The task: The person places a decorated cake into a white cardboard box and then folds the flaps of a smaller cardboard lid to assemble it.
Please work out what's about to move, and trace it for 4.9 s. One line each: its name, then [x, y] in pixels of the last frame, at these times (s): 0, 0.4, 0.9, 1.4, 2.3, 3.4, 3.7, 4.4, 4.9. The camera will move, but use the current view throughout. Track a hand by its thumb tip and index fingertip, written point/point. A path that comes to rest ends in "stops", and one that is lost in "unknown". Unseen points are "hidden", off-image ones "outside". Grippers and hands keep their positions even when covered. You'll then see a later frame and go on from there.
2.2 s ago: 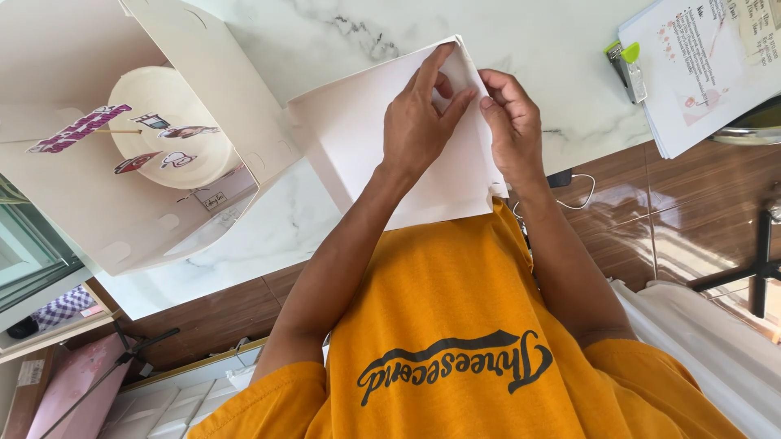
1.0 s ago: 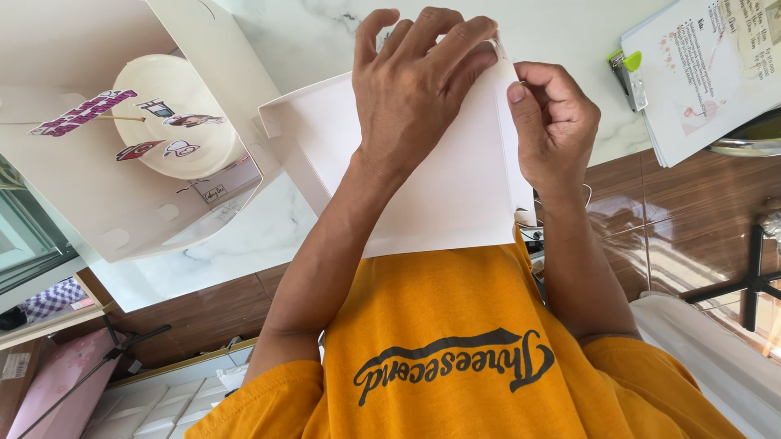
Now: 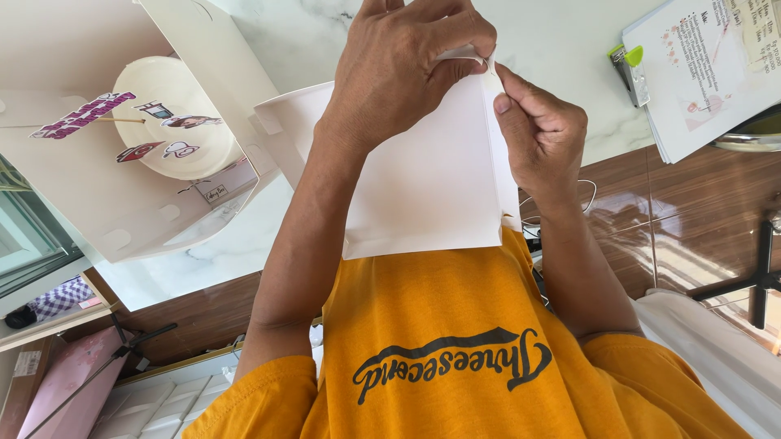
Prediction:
white cardboard box lid: [400, 159] [398, 156] [396, 155] [397, 154] [397, 150] [408, 162] [420, 159] [417, 136] [445, 108]
left hand: [476, 64]/[473, 51] [471, 60]/[473, 56] [465, 56]/[473, 59] [467, 56]/[480, 59] [472, 62]/[480, 55] [497, 54]/[499, 69] [490, 53]/[478, 73] outside outside
right hand: [502, 98]/[498, 72] [500, 97]/[498, 71] [497, 98]/[496, 71] [496, 97]/[495, 70] [499, 86]/[487, 81] [511, 93]/[502, 83] [522, 89]/[511, 78] [514, 61]/[507, 50] [526, 47]/[520, 21]

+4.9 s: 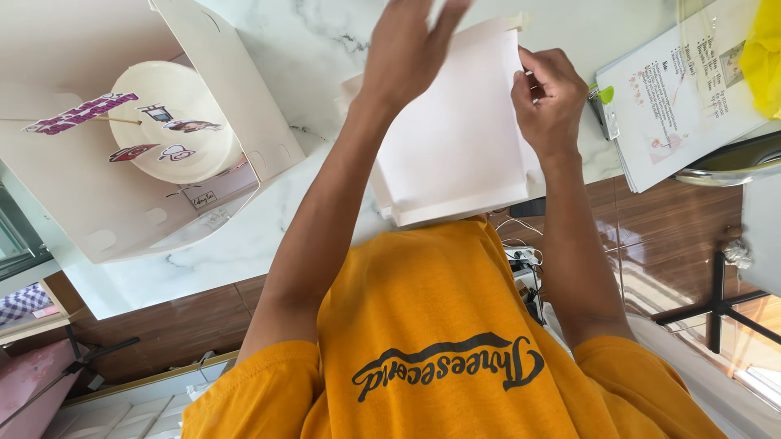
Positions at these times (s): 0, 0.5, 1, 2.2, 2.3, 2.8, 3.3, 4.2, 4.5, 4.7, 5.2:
white cardboard box lid: [442, 124] [447, 135] [452, 148] [459, 101] [467, 103] [467, 108] [467, 107] [444, 107] [438, 105] [437, 93] [435, 93]
left hand: [470, 12]/[459, 2] [382, 122]/[356, 96] [374, 113]/[376, 106] [358, 103]/[360, 93] [375, 112]/[389, 115] [371, 107]/[371, 114] [396, 60]/[382, 39] [361, 89]/[351, 97] [358, 94]/[345, 72] [361, 104]/[353, 54] [363, 115]/[357, 67]
right hand: [520, 73]/[515, 49] [472, 93]/[473, 73] [388, 99]/[387, 99] [528, 164]/[540, 127] [527, 164]/[543, 127] [516, 161]/[556, 115] [552, 134]/[557, 86] [506, 116]/[524, 86] [508, 122]/[521, 116] [517, 102]/[534, 93] [488, 138]/[521, 97]

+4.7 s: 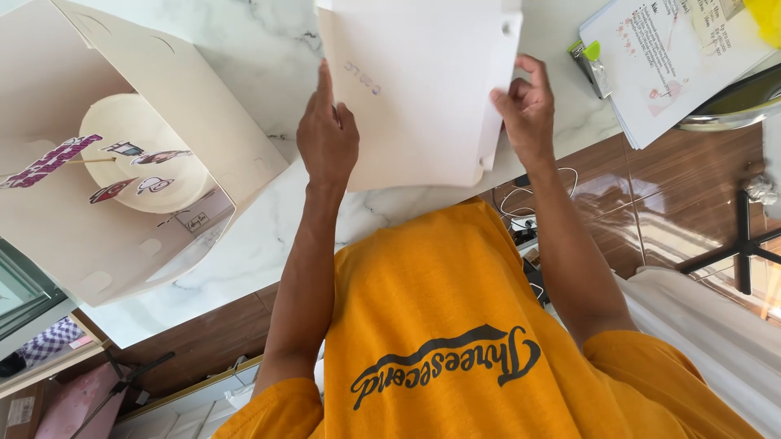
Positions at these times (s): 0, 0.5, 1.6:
left hand: [340, 110]/[323, 62] [344, 120]/[330, 73] [411, 99]/[372, 54]
right hand: [499, 84]/[516, 72] [475, 124]/[503, 78] [424, 107]/[481, 54]

